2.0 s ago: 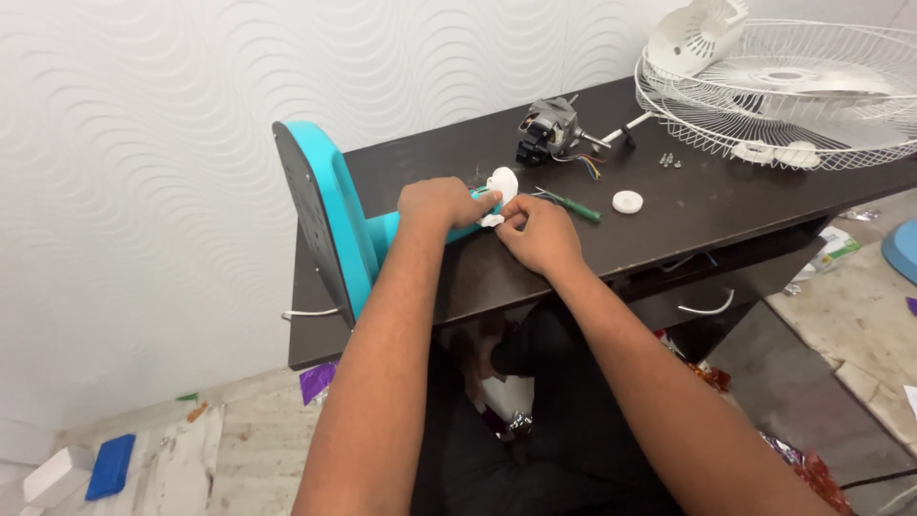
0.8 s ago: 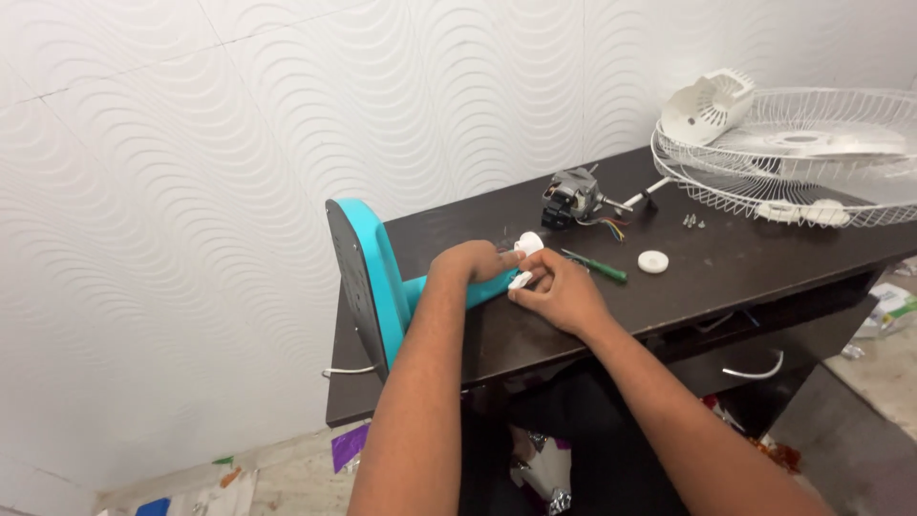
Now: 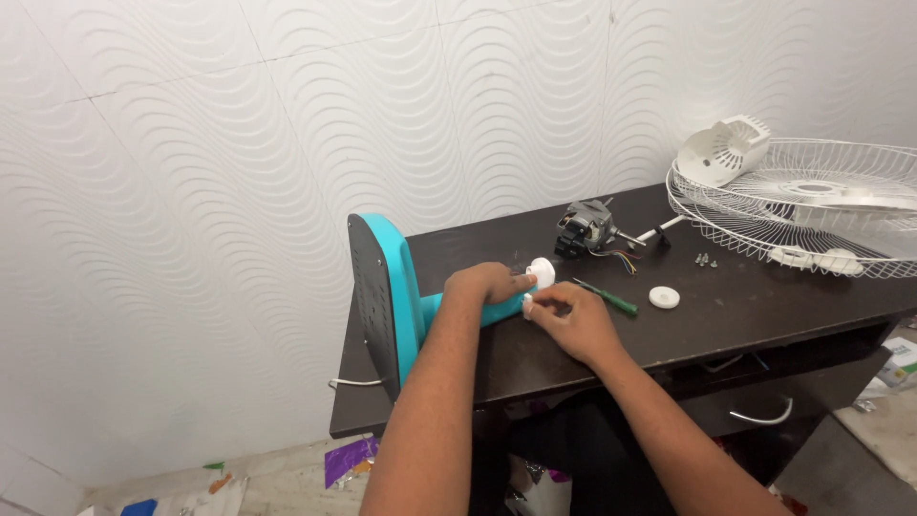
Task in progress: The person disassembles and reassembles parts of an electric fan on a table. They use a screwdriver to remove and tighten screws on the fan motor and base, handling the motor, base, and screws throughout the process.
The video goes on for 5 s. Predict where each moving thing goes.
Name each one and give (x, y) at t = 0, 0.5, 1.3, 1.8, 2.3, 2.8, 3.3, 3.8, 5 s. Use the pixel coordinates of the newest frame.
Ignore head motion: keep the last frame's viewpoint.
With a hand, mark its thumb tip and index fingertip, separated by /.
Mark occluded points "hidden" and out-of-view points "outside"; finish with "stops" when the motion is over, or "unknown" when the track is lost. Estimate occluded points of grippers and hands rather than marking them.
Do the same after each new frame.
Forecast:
teal fan base with black bottom plate: (398, 305) (393, 307) (385, 304) (393, 304) (381, 306) (383, 306) (390, 305) (406, 303) (478, 271)
white wing knob: (527, 305) (527, 306) (525, 303) (537, 309) (610, 307) (742, 278) (735, 271) stops
green screwdriver: (608, 297) (608, 297) (608, 297) (608, 297) (608, 297) (608, 297) (608, 297) (608, 297) (603, 334)
left hand: (535, 277)/(505, 283) (535, 278)/(506, 284) (531, 276)/(507, 284) (535, 277)/(507, 283) (531, 279)/(502, 284) (529, 279)/(504, 281) (534, 277)/(501, 282) (522, 261)/(503, 253) (484, 307)/(433, 296)
right hand: (528, 308)/(531, 304) (540, 308)/(525, 297) (528, 313)/(525, 294) (528, 325)/(537, 309) (603, 311)/(610, 298) (746, 283)/(753, 278) (727, 305)/(729, 304) (574, 332)/(580, 321) (596, 325)/(603, 323)

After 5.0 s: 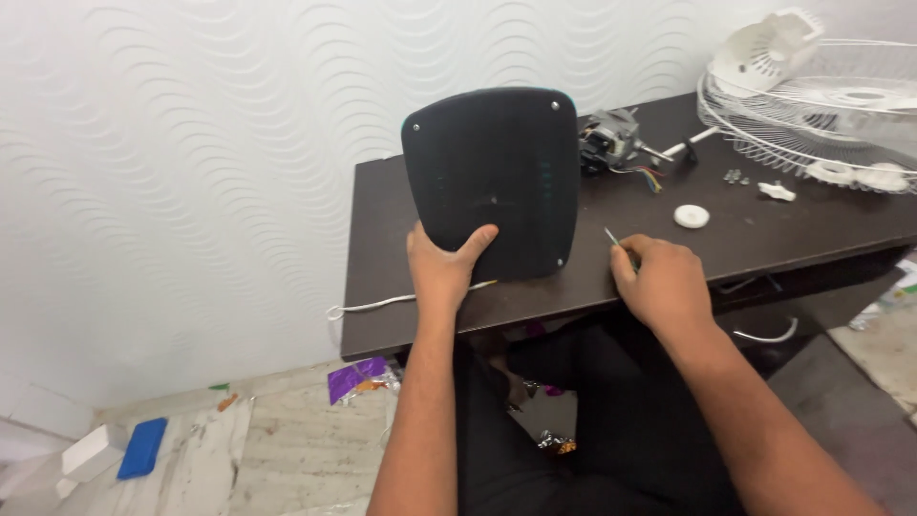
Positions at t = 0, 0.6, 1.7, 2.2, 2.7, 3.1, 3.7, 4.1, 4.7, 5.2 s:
teal fan base with black bottom plate: (491, 186) (508, 186) (505, 193) (516, 194) (522, 196) (523, 196) (522, 197) (521, 198) (518, 195) (517, 189)
green screwdriver: (626, 252) (619, 282) (527, 320) (502, 330) (503, 327) (500, 327) (490, 325) (497, 322) (494, 327) (476, 309)
left hand: (496, 225)/(441, 215) (498, 243)/(472, 225) (478, 232)/(480, 241) (478, 242)/(485, 232) (483, 245)/(489, 245) (486, 247)/(488, 246) (488, 248)/(485, 254) stops
right hand: (615, 247)/(622, 246) (604, 283)/(612, 273) (520, 322)/(514, 302) (503, 328)/(501, 306) (508, 329)/(504, 306) (503, 327)/(497, 306) (492, 328)/(500, 311) (501, 327)/(500, 316) (502, 332)/(502, 315) (508, 347)/(494, 307)

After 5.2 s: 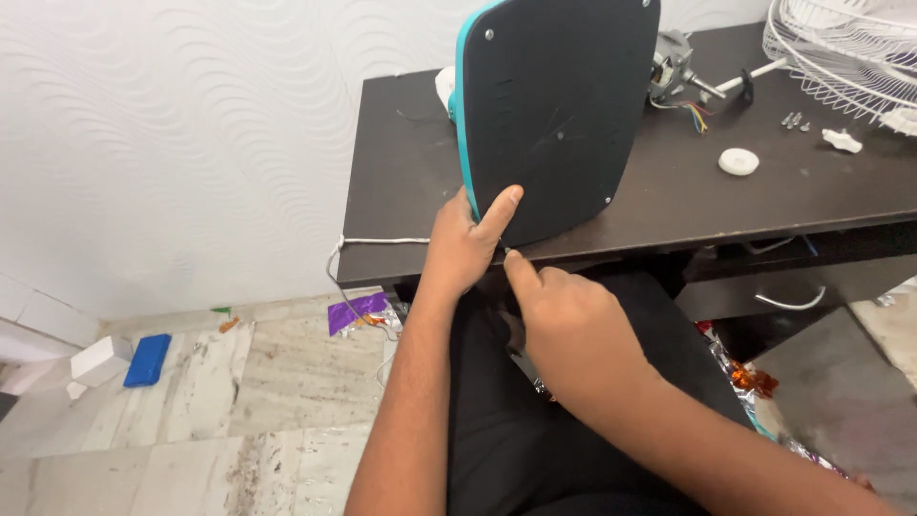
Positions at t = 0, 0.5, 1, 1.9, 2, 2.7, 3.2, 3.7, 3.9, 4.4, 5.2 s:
teal fan base with black bottom plate: (555, 122) (555, 120) (550, 125) (546, 127) (546, 128) (548, 124) (548, 124) (550, 126) (551, 123) (544, 121) (504, 101)
green screwdriver: (512, 257) (536, 269) (538, 275) (541, 286) (538, 285) (541, 281) (540, 279) (541, 278) (533, 285) (537, 281) (530, 222)
small silver screw: (502, 244) (501, 239) (501, 243) (500, 245) (499, 245) (501, 244) (500, 244) (500, 244) (501, 244) (501, 245) (481, 214)
left hand: (517, 189)/(504, 201) (510, 188)/(501, 180) (508, 191)/(498, 184) (508, 192)/(496, 184) (508, 193)/(496, 186) (507, 192)/(497, 185) (508, 192)/(498, 188) (508, 193)/(498, 186) (509, 192)/(497, 185) (508, 190)/(495, 185) (489, 178)/(466, 194)
right hand: (534, 305)/(520, 259) (529, 278)/(548, 271) (530, 274)/(539, 269) (530, 284)/(530, 267) (529, 286)/(535, 264) (529, 283)/(535, 269) (528, 280)/(533, 274) (528, 278)/(534, 268) (520, 289)/(526, 269) (525, 282)/(525, 265) (519, 221)/(517, 223)

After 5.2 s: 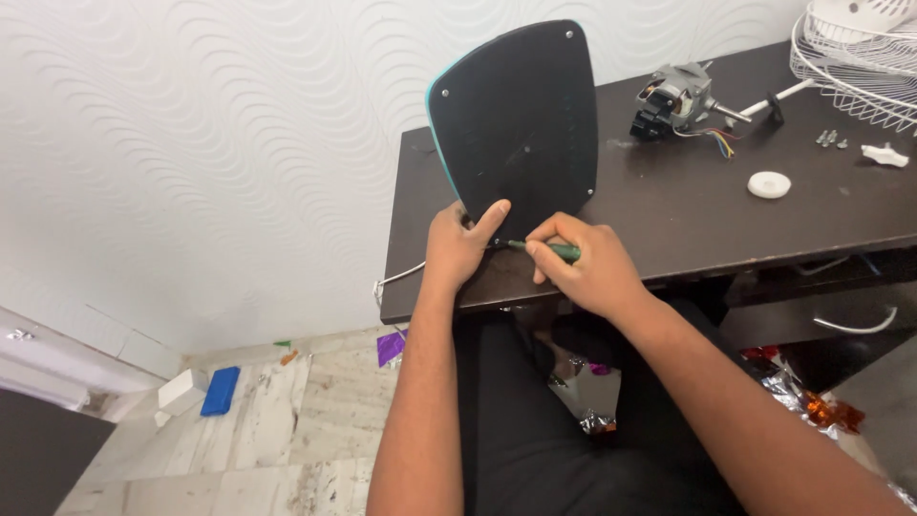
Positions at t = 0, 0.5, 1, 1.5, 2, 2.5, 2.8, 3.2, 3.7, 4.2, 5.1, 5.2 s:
green screwdriver: (545, 248) (544, 262) (543, 259) (530, 262) (541, 265) (541, 268) (540, 270) (541, 262) (579, 246) (577, 243) (572, 235) (572, 235)
left hand: (505, 208)/(487, 223) (506, 207)/(485, 202) (507, 210)/(488, 202) (508, 209)/(489, 203) (509, 207)/(489, 199) (509, 210)/(489, 203) (510, 209)/(491, 201) (510, 204)/(490, 198) (511, 209)/(492, 199) (509, 209)/(494, 203) stops
right hand: (533, 247)/(533, 249) (534, 261)/(537, 257) (537, 265)/(538, 252) (542, 259)/(550, 263) (535, 267)/(534, 256) (535, 271)/(541, 250) (533, 278)/(530, 262) (541, 269)/(535, 260) (573, 249)/(574, 230) (502, 257)/(514, 242) (507, 255)/(519, 251) (509, 254)/(520, 252)

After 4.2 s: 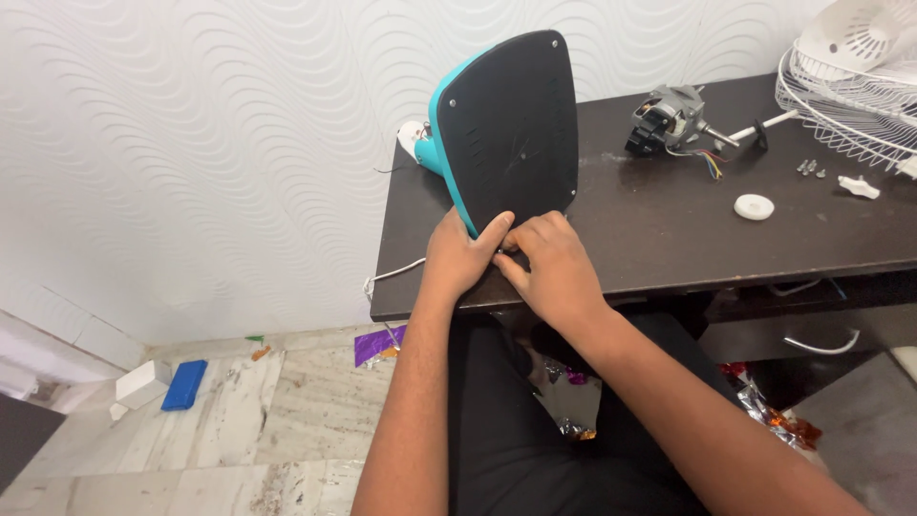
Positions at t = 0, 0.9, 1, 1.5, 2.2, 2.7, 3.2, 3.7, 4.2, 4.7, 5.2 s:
teal fan base with black bottom plate: (507, 143) (508, 145) (510, 144) (501, 141) (501, 146) (494, 155) (490, 154) (483, 150) (480, 144) (482, 154) (484, 157)
small silver screw: (500, 251) (503, 257) (505, 256) hidden hidden hidden hidden (829, 215) hidden hidden hidden
left hand: (508, 215)/(492, 208) (511, 218)/(495, 213) (511, 219)/(495, 212) (500, 217)/(485, 211) (503, 218)/(485, 207) (500, 221)/(480, 206) (497, 223)/(476, 211) stops
right hand: (499, 262)/(511, 247) (503, 260)/(516, 257) (506, 259)/(517, 258) (497, 256)/(508, 261) (529, 253)/(541, 255) (807, 227)/(822, 214) (810, 233)/(820, 218) (814, 264)/(823, 241) (789, 246)/(796, 226) (775, 214)/(785, 192) (778, 220)/(789, 192)

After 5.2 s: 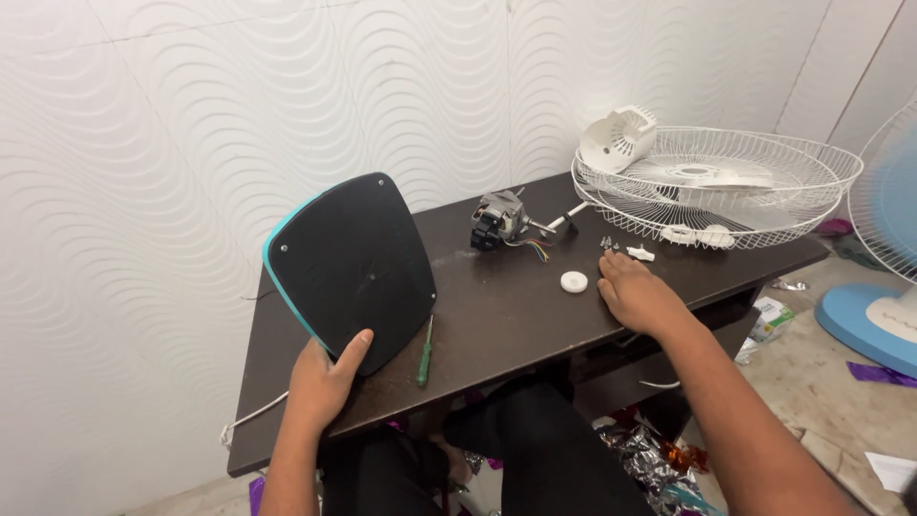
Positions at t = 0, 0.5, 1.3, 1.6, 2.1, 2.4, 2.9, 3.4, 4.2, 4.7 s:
teal fan base with black bottom plate: (352, 272) (351, 273) (357, 266) (351, 270) (371, 259) (381, 285) (388, 277) (399, 270) (410, 250) (404, 252)
green screwdriver: (426, 354) (426, 354) (426, 354) (426, 354) (422, 364) (447, 349) (455, 346) (445, 342) (422, 339) (406, 349)
left hand: (367, 332)/(349, 326) (366, 330)/(347, 324) (346, 318)/(328, 315) (336, 313)/(299, 309) (316, 290)/(295, 268) (312, 275)/(285, 254) (317, 331)/(313, 352) (361, 292)/(351, 285) (392, 298)/(374, 293) (391, 305)/(376, 301)
right hand: (603, 282)/(606, 259) (601, 282)/(607, 254) (580, 343)/(609, 307) (525, 370)/(560, 341) (414, 387)/(423, 356) (439, 334)/(450, 331) (456, 326)/(455, 328) (458, 332)/(446, 333) (429, 344)/(421, 321) (425, 342)/(407, 341)

